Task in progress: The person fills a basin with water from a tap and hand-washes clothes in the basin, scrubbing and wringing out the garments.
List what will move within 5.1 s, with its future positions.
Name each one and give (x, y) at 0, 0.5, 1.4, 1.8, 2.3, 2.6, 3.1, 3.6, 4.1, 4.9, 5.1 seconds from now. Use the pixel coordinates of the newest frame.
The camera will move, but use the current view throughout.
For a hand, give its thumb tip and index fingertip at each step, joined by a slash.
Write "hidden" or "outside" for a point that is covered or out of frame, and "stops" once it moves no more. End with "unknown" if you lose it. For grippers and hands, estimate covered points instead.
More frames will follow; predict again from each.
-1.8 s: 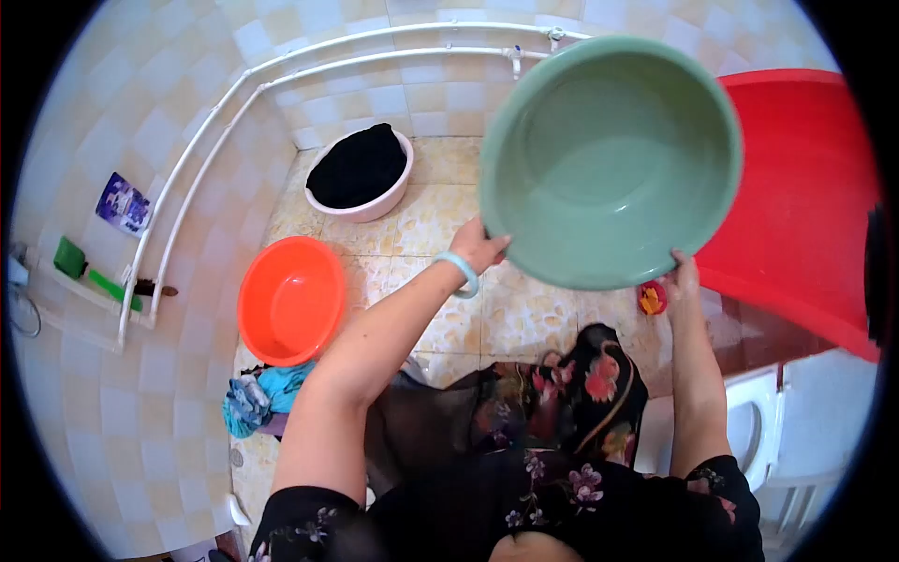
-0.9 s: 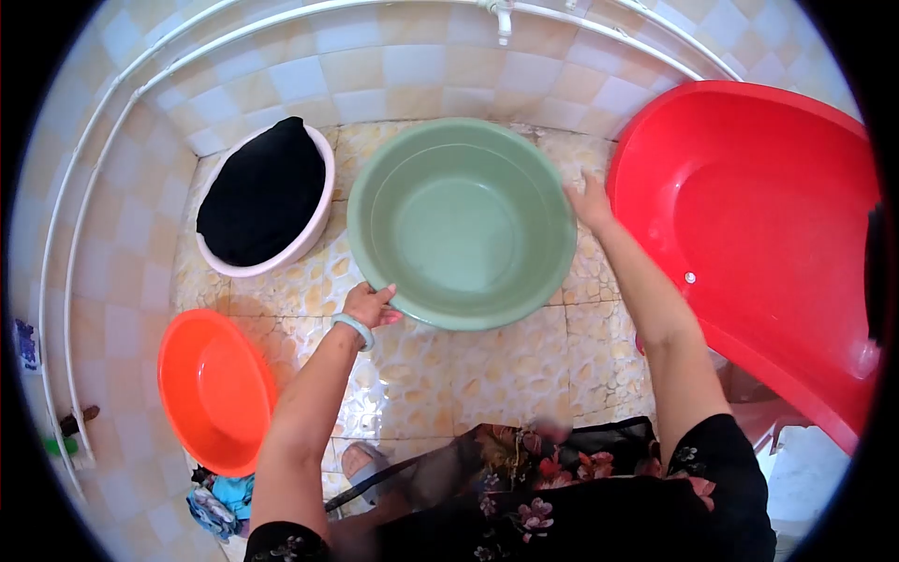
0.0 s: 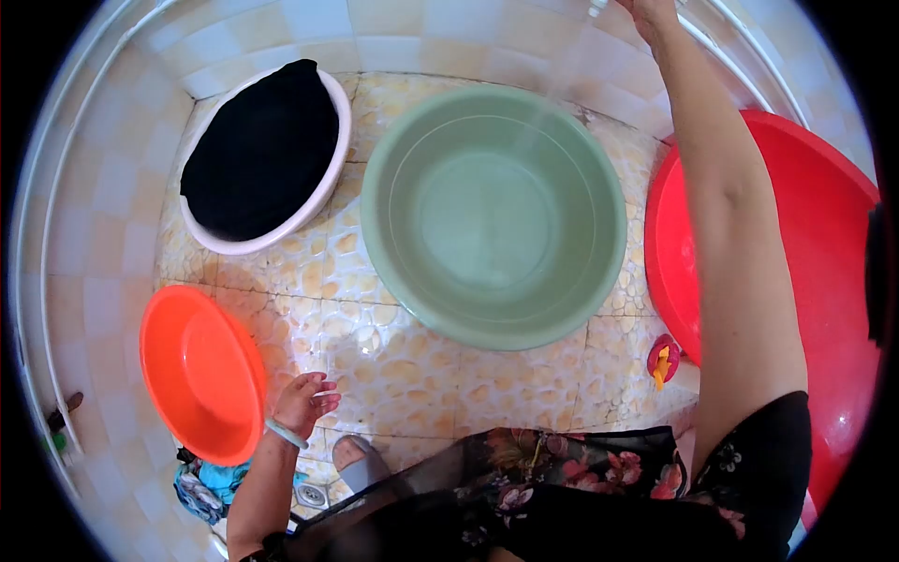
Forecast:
green plastic basin: (493, 218) (496, 219) (512, 181) stops
left hand: (317, 376)/(324, 375) (388, 379)/(383, 351) (273, 500)/(271, 489) outside (420, 546)/(414, 542) (414, 518)/(408, 517) (390, 524)/(386, 525) outside outside outside unknown
right hand: outside (613, 190)/(627, 161) (622, 408)/(623, 387) (668, 431)/(673, 412) (543, 492)/(546, 476) (522, 487)/(525, 474) (543, 480)/(546, 469) (628, 437)/(628, 425) (728, 413)/(730, 381) (624, 487)/(626, 450) (628, 471)/(630, 432)

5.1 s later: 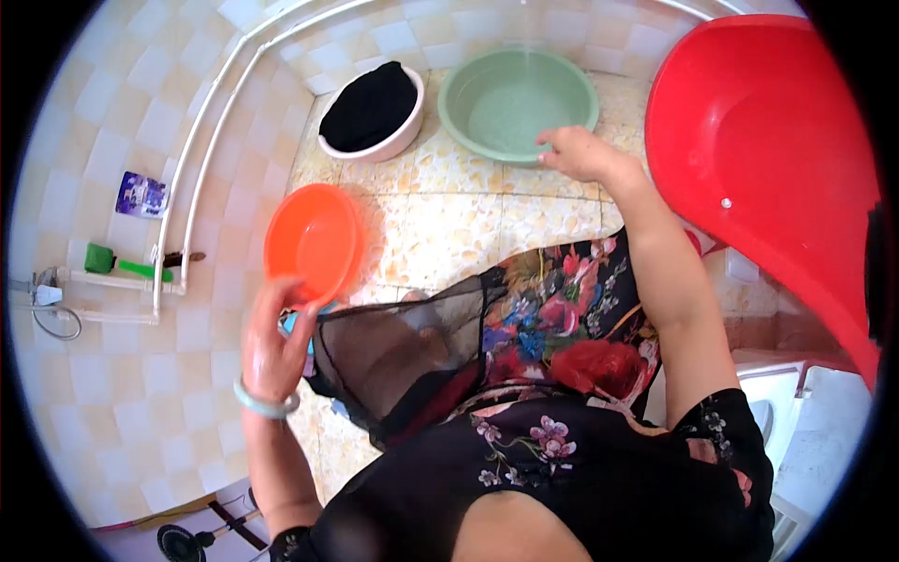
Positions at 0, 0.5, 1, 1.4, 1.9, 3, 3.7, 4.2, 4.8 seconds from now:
left hand: (312, 309)/(300, 286) (472, 248)/(474, 224) (485, 233)/(484, 211) (465, 217)/(471, 199) (473, 216)/(473, 189) (410, 152)/(392, 110) (468, 197)/(465, 181) (411, 111)/(406, 90) (297, 234)/(328, 186)
right hand: (543, 158)/(543, 145) (545, 160)/(543, 144) (500, 174)/(499, 158) (456, 174)/(447, 158) (458, 181)/(464, 170) (457, 117)/(450, 99) (386, 171)/(392, 188) (423, 122)/(424, 117) (419, 140)/(420, 136)

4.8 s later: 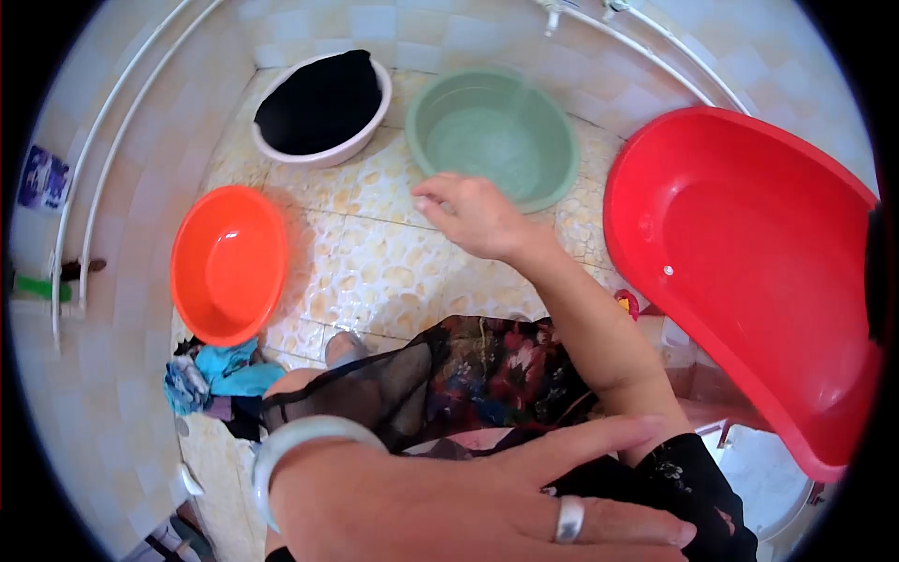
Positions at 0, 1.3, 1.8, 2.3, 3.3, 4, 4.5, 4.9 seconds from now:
right hand: (425, 203)/(421, 192) (454, 218)/(450, 209) (732, 154)/(710, 76) (606, 389)/(606, 325) (597, 357)/(595, 301) unknown

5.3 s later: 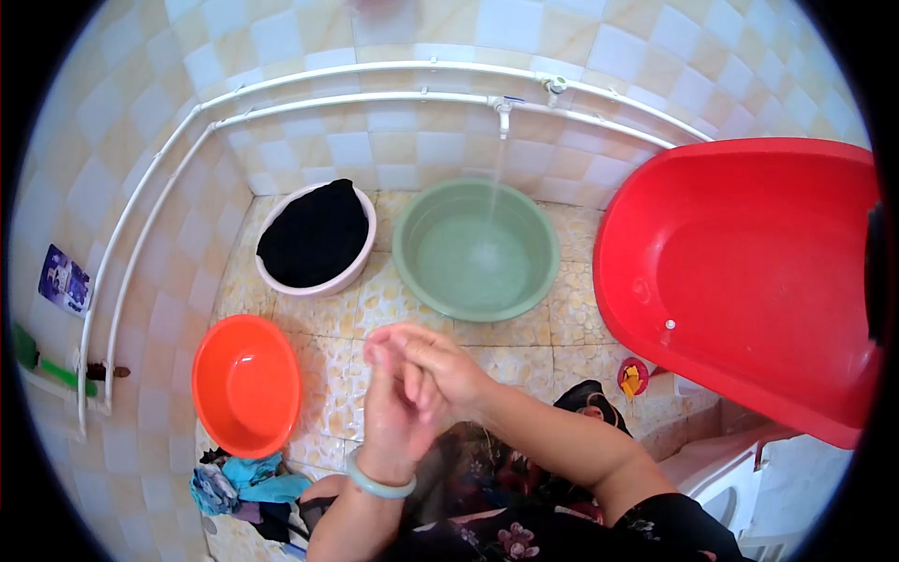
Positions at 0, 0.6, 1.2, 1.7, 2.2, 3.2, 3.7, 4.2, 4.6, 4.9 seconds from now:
left hand: (377, 346)/(404, 392) (410, 340)/(424, 390) (405, 333)/(422, 382) (410, 330)/(425, 381) (407, 332)/(423, 381) (407, 335)/(422, 380) (406, 338)/(420, 375) stops

